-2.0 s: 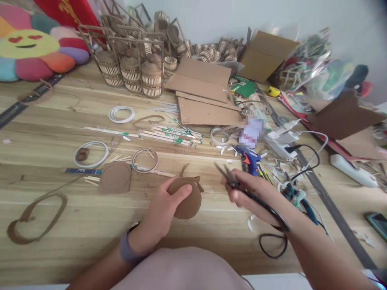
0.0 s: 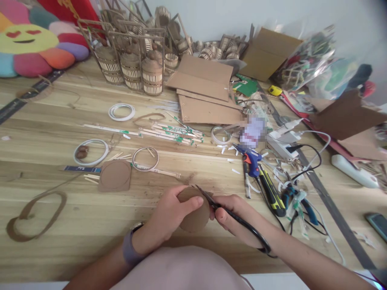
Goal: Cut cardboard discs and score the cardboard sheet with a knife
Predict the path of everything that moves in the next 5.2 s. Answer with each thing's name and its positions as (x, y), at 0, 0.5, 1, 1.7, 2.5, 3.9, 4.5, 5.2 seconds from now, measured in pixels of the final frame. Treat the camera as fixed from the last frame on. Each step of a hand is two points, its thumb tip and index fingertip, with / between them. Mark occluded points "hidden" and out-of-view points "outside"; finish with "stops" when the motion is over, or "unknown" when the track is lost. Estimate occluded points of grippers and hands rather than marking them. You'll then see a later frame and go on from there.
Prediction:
left hand: (202, 198)/(202, 197) (203, 195)/(198, 190) unknown
right hand: (217, 211)/(219, 223) (216, 213)/(219, 223) (207, 215)/(213, 218) (213, 212)/(222, 219) (217, 220)/(209, 223) (220, 217)/(224, 226) (215, 215)/(223, 229) (211, 215)/(217, 223)

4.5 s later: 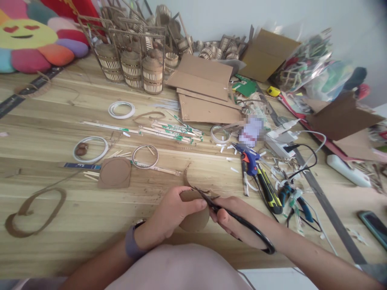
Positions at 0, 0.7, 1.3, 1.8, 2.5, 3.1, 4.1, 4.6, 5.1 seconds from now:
black-handled scissors: (226, 213) (223, 212) (224, 213) (225, 215) (224, 216) (225, 208) (208, 201) (210, 182) (241, 172)
small cardboard disc: (193, 211) (192, 202) (193, 206) (194, 209) (194, 211) (194, 205) (158, 196) (115, 202) (112, 208)
cardboard piece with traced circle: (114, 172) (114, 172) (114, 172) (114, 172) (114, 172) (114, 172) (114, 172) (114, 172) (105, 167)
left hand: (208, 202)/(205, 196) (206, 195)/(201, 190) (206, 199)/(202, 196) (205, 203)/(204, 199) (208, 209)/(206, 203) (203, 194)/(200, 192) (154, 208)/(161, 181) (116, 181)/(104, 175) (105, 160)/(105, 164)
right hand: (215, 210)/(222, 224) (210, 211)/(216, 219) (212, 210)/(219, 221) (213, 213)/(218, 224) (208, 214)/(213, 224) (210, 202)/(216, 215) (190, 199)/(190, 192) (204, 181)/(206, 179) (227, 166)/(231, 160)

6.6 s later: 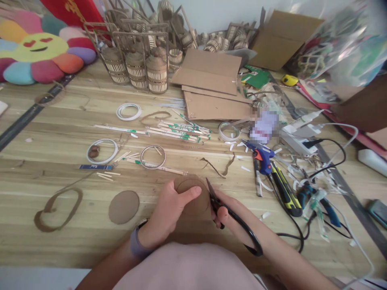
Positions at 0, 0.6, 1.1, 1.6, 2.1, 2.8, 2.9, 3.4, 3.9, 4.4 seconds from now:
black-handled scissors: (224, 209) (222, 211) (222, 211) (223, 213) (223, 214) (227, 213) (226, 213) (227, 215) stops
cardboard piece with traced circle: (193, 196) (191, 196) (192, 197) (193, 200) (194, 202) (195, 205) (195, 205) (197, 209) stops
left hand: (200, 187)/(193, 182) (199, 186)/(193, 180) (200, 187)/(192, 181) (201, 189)/(195, 183) (201, 189)/(193, 184) (204, 192)/(200, 189) (204, 192)/(198, 186) (206, 194)/(202, 188) (208, 197)/(207, 188) (209, 197)/(206, 188)
right hand: (217, 210)/(209, 211) (214, 212)/(209, 211) (213, 206)/(206, 214) (212, 206)/(209, 218) (210, 208)/(217, 222) (220, 216)/(216, 220) (220, 215)/(217, 221) (217, 210)/(222, 225) (227, 223)/(218, 222) (228, 223)/(222, 224)

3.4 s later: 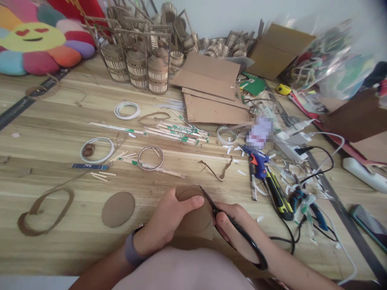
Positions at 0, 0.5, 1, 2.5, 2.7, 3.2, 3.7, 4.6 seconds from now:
black-handled scissors: (225, 219) (228, 218) (228, 219) (232, 219) (231, 218) (233, 219) (236, 218) (238, 222)
cardboard piece with traced circle: (194, 212) (195, 214) (194, 214) (196, 217) (196, 217) (196, 220) (196, 221) (198, 224)
left hand: (205, 197)/(200, 191) (207, 200)/(205, 192) (207, 200)/(204, 192) (207, 200)/(206, 192) (207, 201)/(208, 197) (209, 204)/(210, 197) (209, 207)/(211, 202) (213, 213)/(214, 204)
right hand: (216, 215)/(219, 229) (227, 228)/(216, 226) (228, 228)/(219, 228) (231, 223)/(226, 230) (227, 221)/(227, 229) (221, 223)/(229, 229) (226, 226)/(225, 230) (220, 228)/(235, 233)

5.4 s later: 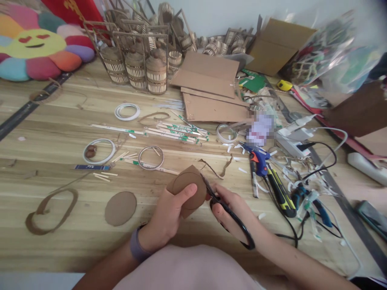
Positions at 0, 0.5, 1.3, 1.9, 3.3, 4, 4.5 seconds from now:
cardboard piece with traced circle: (187, 191) (187, 192) (189, 193) (190, 194) (192, 198) (193, 200) (194, 201)
right hand: (209, 202)/(208, 204) (212, 197)/(200, 185) (211, 203)/(199, 186) (212, 202)/(197, 189) (220, 206)/(201, 199) (215, 214)/(204, 199) (213, 213)/(199, 189)

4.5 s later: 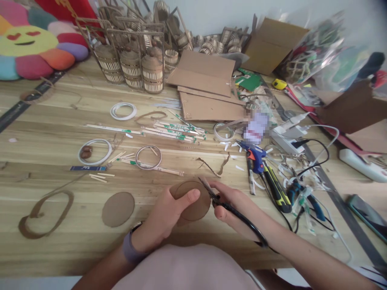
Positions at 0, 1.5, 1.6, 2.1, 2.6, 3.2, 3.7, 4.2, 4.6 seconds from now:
black-handled scissors: (225, 208) (231, 210) (231, 210) (229, 209) (232, 213) (233, 210) (233, 211) stops
cardboard piece with traced circle: (192, 200) (194, 203) (194, 203) (195, 204) (195, 207) (196, 209) (197, 210) stops
left hand: (201, 189)/(199, 184) (205, 194)/(206, 190) (205, 194)/(206, 189) (205, 193)/(207, 187) (206, 200)/(208, 193) (209, 200)/(211, 196) (211, 202)/(211, 196) (210, 204)/(213, 198) (211, 206)/(213, 198)
right hand: (211, 210)/(197, 188) (211, 211)/(202, 190) (211, 210)/(201, 189) (216, 206)/(211, 208) (209, 215)/(203, 200) (220, 217)/(213, 214) (225, 213)/(211, 217) (226, 208)/(220, 224) (225, 213)/(223, 227)

